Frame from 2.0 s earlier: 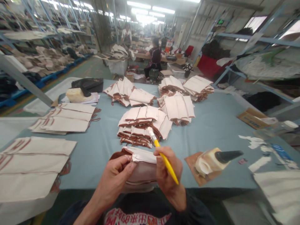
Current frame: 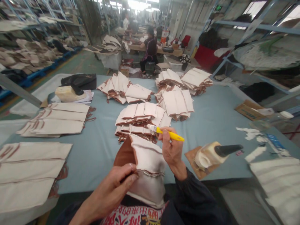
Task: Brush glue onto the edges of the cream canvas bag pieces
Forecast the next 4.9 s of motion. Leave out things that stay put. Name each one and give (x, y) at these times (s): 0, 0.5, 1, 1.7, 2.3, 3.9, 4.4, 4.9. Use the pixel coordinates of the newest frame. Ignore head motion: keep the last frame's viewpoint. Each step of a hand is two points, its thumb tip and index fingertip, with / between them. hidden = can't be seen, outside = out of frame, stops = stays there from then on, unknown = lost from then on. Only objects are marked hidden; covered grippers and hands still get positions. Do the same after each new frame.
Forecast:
yellow-handled glue brush: (166, 133) (170, 186) (169, 165) (170, 152) (145, 144) hidden hidden (133, 168)
cream canvas bag piece with brown trim: (143, 170) (138, 166) (136, 165) (146, 174) (137, 173) (139, 175) (133, 174) (116, 175)
left hand: (138, 173)/(139, 185) (132, 174)/(135, 185) (133, 165)/(135, 174) (138, 164)/(140, 166) (129, 160)/(138, 163) (130, 172)/(137, 170) (125, 170)/(133, 166) (105, 168)/(116, 162)
right hand: (166, 131)/(160, 133) (164, 181)/(155, 189) (172, 154)/(162, 162) (160, 147)/(153, 151) (142, 143)/(137, 143) unknown

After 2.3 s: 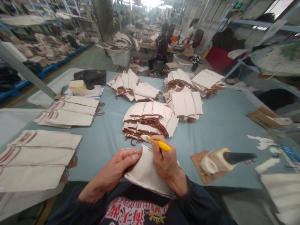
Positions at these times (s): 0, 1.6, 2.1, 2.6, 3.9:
yellow-handled glue brush: (157, 142) hidden hidden (147, 164) (82, 168)
cream canvas bag piece with brown trim: (148, 170) (150, 172) (144, 171) (124, 170) (76, 148)
left hand: (141, 156)/(147, 161) (141, 168)/(147, 167) (137, 166)/(143, 162) (118, 162)/(127, 158) (78, 163)/(81, 170)

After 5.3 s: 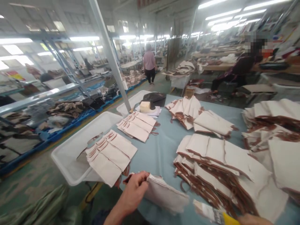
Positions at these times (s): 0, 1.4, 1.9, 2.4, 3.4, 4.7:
cream canvas bag piece with brown trim: (162, 193) hidden (115, 158) (121, 159) stops
cream canvas bag piece with brown trim: (216, 152) (216, 152) (216, 152) (216, 152) hidden outside

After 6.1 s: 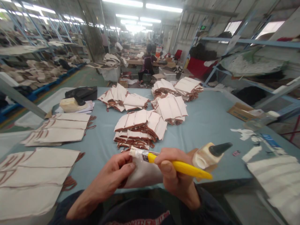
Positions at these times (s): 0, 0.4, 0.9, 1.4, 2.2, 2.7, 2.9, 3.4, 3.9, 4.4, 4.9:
yellow-handled glue brush: hidden (160, 167) (153, 188) (146, 187) (127, 177) (135, 172) (137, 171) (134, 175) (119, 189) (115, 194) (151, 159)
cream canvas bag piece with brown trim: (143, 169) (120, 189) (97, 191) (111, 167) (114, 144) (102, 140) (102, 141) (102, 143) (97, 151) (98, 152) (109, 150)
left hand: (140, 162)/(139, 166) (133, 167)/(132, 173) (125, 167)/(129, 164) (129, 166)/(128, 175) (124, 160)/(125, 170) (116, 161)/(123, 167) (116, 161)/(121, 170) (115, 164)/(119, 173) (114, 168)/(120, 177) (114, 170)/(119, 179) (120, 172)/(124, 181)

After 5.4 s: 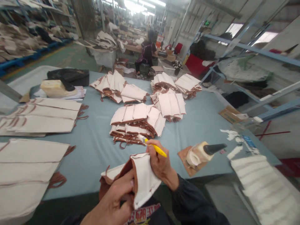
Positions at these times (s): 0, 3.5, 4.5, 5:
yellow-handled glue brush: (153, 146) hidden (154, 150) (176, 166)
cream canvas bag piece with brown trim: (136, 178) (151, 153) (129, 173) (132, 180)

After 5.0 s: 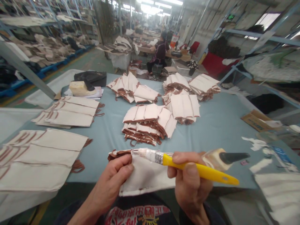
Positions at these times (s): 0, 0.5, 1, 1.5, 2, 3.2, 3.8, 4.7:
yellow-handled glue brush: (187, 166) (186, 175) (208, 170) (185, 171) (187, 155) (179, 169) (176, 151) (206, 191)
cream canvas bag piece with brown trim: (143, 174) (152, 178) (139, 150) (143, 154) (142, 155) (144, 172) (145, 169) (150, 161)
left hand: (138, 163)/(143, 164) (148, 169)/(152, 167) (140, 172)/(148, 179) (139, 168)/(145, 177) (139, 158)/(144, 163) (142, 164)/(147, 160) (143, 174)/(146, 184) (144, 180)/(152, 189)
right hand: (184, 161)/(169, 161) (184, 177)/(171, 174) (211, 162)/(192, 167) (183, 161)/(172, 169) (192, 146)/(181, 155) (180, 165)/(167, 166) (175, 152)/(169, 146) (204, 185)/(188, 192)

